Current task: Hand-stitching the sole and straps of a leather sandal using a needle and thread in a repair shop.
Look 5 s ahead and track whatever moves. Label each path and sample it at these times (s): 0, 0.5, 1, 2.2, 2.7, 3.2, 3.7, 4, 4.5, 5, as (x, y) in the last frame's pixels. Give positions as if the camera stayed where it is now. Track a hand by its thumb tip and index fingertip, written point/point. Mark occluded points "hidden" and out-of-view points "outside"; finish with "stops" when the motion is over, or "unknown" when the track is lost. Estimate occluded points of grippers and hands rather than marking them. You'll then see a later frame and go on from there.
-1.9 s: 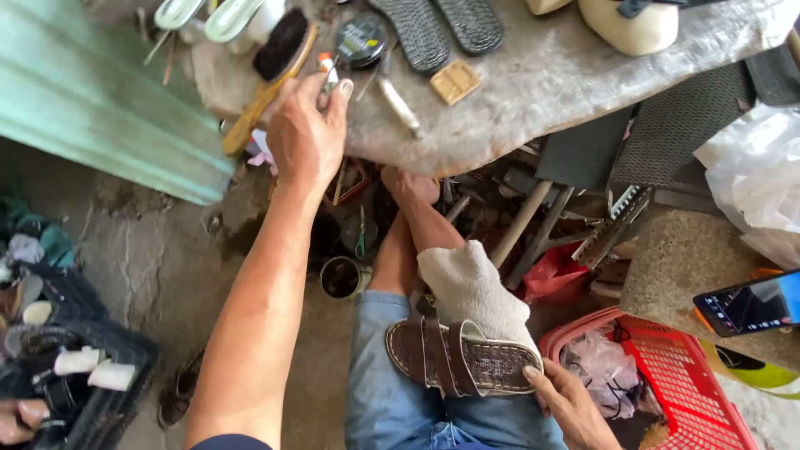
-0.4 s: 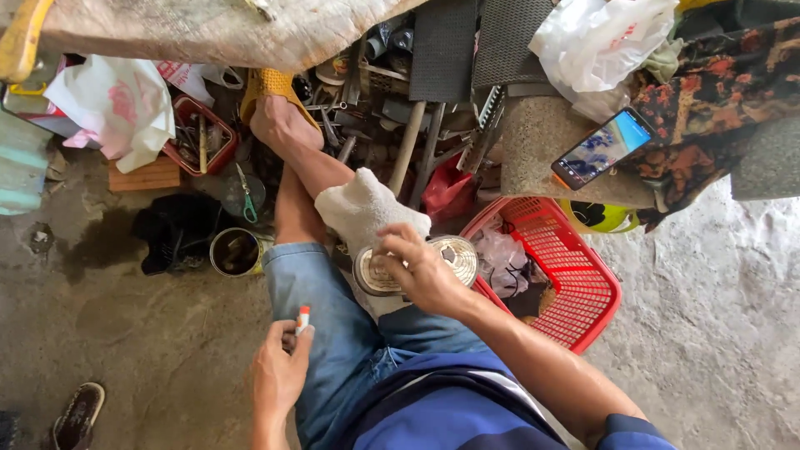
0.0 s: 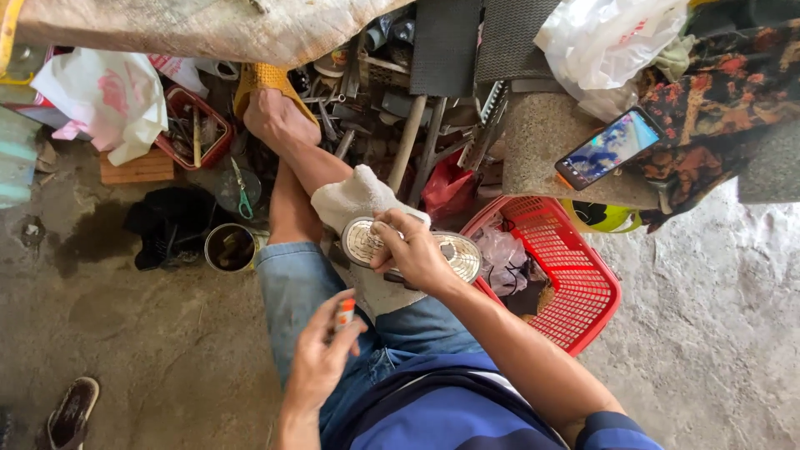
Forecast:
brown leather strap sandal: (411, 250) (414, 252) (417, 262) (416, 270) (422, 272) (423, 271) (420, 266) (412, 263) (417, 289) (349, 373)
small lighter with orange top: (344, 314) (367, 287) (360, 284) hidden hidden hidden (337, 280) (335, 291) (328, 362) outside
left hand: (358, 322)/(357, 295) (376, 288)/(385, 284) (351, 273)/(372, 293) (356, 254)/(359, 297) (363, 266)/(364, 298) (363, 266)/(381, 292) (362, 269)/(347, 270) (368, 285)/(360, 281) (360, 353)/(355, 328) outside/(223, 432)
right hand: (375, 224)/(373, 234) (396, 241)/(393, 250) (384, 285)/(377, 280) (382, 298)/(381, 294) (383, 299)/(379, 297) (385, 299)/(380, 295) (389, 286)/(385, 284) (444, 265)/(438, 258) (514, 230)/(457, 237) (451, 346)/(419, 318)

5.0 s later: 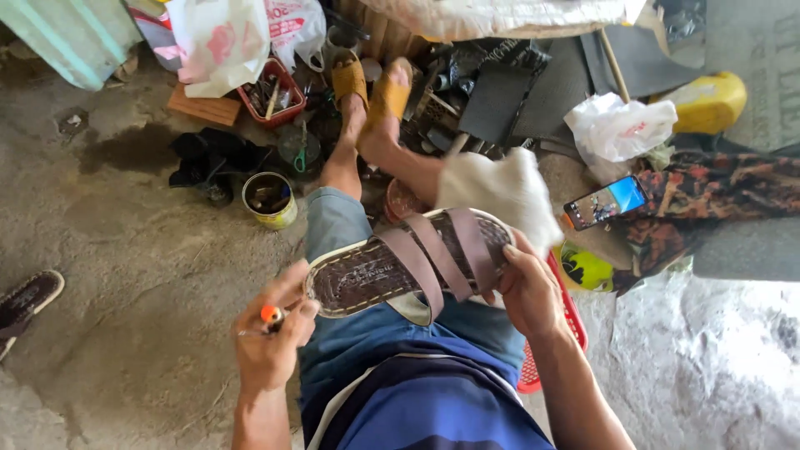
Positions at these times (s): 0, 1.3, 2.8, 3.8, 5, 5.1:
brown leather strap sandal: (410, 262) (391, 211) (108, 288) (179, 286) stops
brown leather strap sandal: (22, 310) (22, 310) (22, 310) (22, 310) (112, 316) (131, 304)
small lighter with orange top: (271, 318) (354, 340) (178, 376) (138, 335) (110, 323) (115, 319)
left hand: (309, 307)/(300, 269) (394, 325)/(386, 303) (200, 346)/(199, 343) (141, 332)/(132, 336) (118, 319)/(111, 330) (128, 314)/(119, 328)
right hand: (506, 249)/(480, 230) (434, 301)/(414, 270) (342, 268)/(331, 235) unknown

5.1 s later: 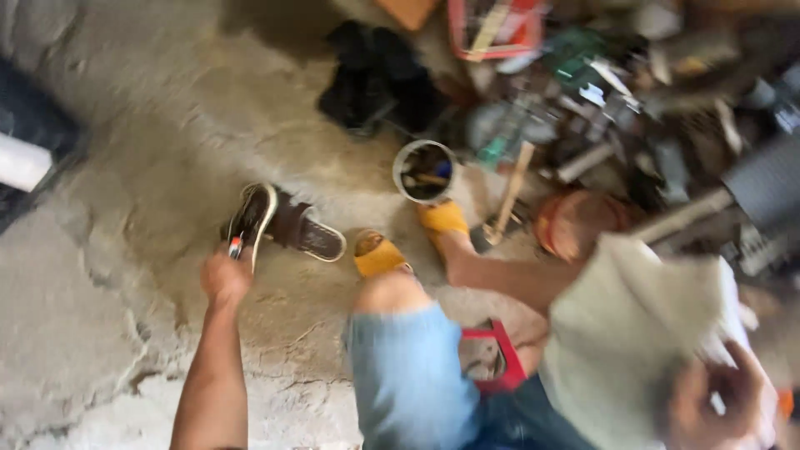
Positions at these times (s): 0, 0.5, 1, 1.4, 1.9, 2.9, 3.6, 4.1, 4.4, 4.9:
brown leather strap sandal: (250, 225) (278, 321) outside outside outside outside outside outside outside outside
small lighter with orange top: (235, 247) (224, 356) outside outside outside hidden hidden hidden hidden hidden
left hand: (247, 249)/(236, 255) (261, 340)/(261, 364) outside outside outside outside outside outside outside outside
right hand: (690, 368)/(720, 341) outside outside outside outside outside outside outside outside outside

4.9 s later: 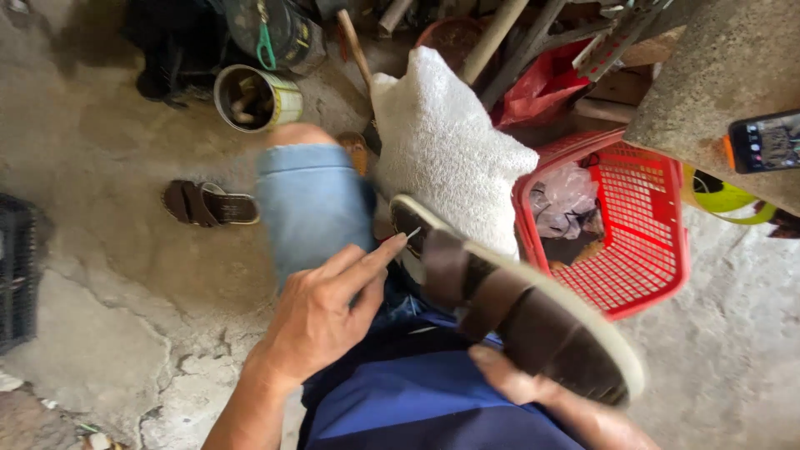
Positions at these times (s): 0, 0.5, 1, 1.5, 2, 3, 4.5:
brown leather strap sandal: (512, 300) (394, 313) (395, 295) (410, 315) (438, 317) (355, 338) (355, 338)
wooden-handled stitching awl: (408, 238) hidden hidden hidden hidden (216, 352) hidden
left hand: (376, 274)/(400, 235) (350, 274)/(368, 241) (372, 264)/(383, 226) (376, 258)/(394, 218) (357, 274)/(369, 272) (373, 402)/(397, 352) (317, 232)/(311, 198)
right hand: (479, 351)/(475, 345) (428, 375)/(410, 292) (444, 354)/(413, 282) (408, 363)/(423, 278) (453, 384)/(450, 355) unknown

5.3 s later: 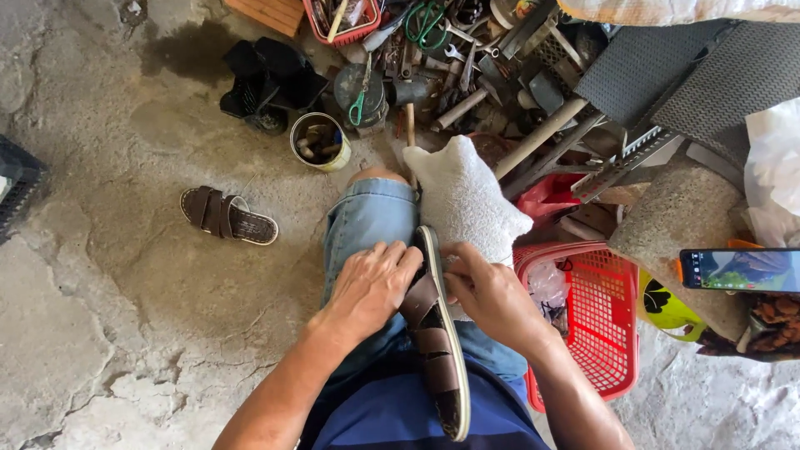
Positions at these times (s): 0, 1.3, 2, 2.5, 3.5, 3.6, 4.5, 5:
brown leather strap sandal: (439, 333) (442, 311) (425, 321) stops
wooden-handled stitching awl: hidden (277, 290) (408, 261) (406, 265) (401, 274) (385, 289) (172, 312) (361, 297)
left hand: (408, 266)/(404, 273) (300, 289)/(274, 268) (405, 261)/(391, 273) (194, 321)/(196, 322) (401, 280)/(410, 257) (382, 284)/(396, 272) (187, 330)/(174, 314) (378, 299)/(374, 267)
right hand: (447, 278)/(440, 260) (457, 285)/(448, 232) (421, 405)/(447, 309) (478, 330)/(468, 290) (563, 331)/(554, 342) (534, 298)/(521, 304) (550, 282)/(567, 258) (500, 341)/(503, 349)

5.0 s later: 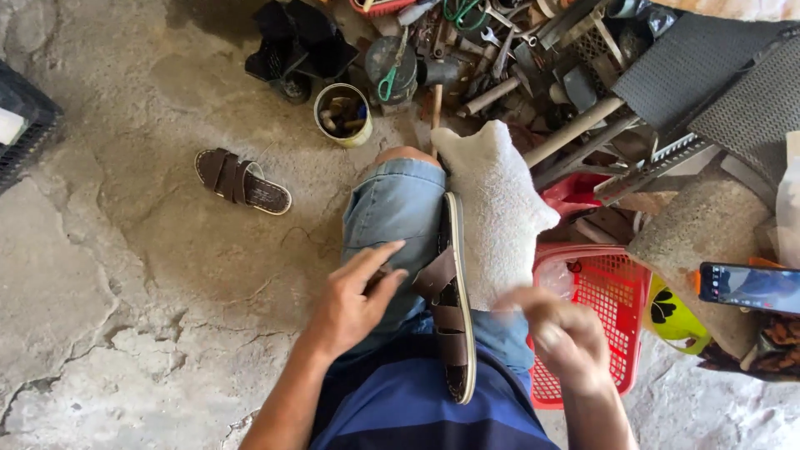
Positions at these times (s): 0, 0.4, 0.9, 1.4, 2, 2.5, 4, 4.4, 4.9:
brown leather strap sandal: (452, 297) (501, 292) (523, 273) (536, 275) (539, 277) (511, 304) (444, 317) stops
wooden-handled stitching awl: (379, 275) (430, 242) (471, 257) (486, 243) (484, 244) (469, 239) hidden hidden hidden
left hand: (400, 278)/(399, 245) (419, 275)/(425, 241) (450, 281)/(469, 256) (465, 269)/(485, 243) (459, 270)/(481, 243) (441, 265)/(467, 237) (426, 258)/(441, 250) (434, 260)/(443, 260) (434, 256)/(440, 261)
right hand: (527, 332)/(526, 341) (522, 361)/(534, 305) (613, 295)/(581, 274) (626, 296)/(586, 267) (631, 304)/(592, 274) (501, 376)/(514, 332) (561, 244)/(566, 235) (480, 241)/(482, 241) (487, 269)/(483, 256)

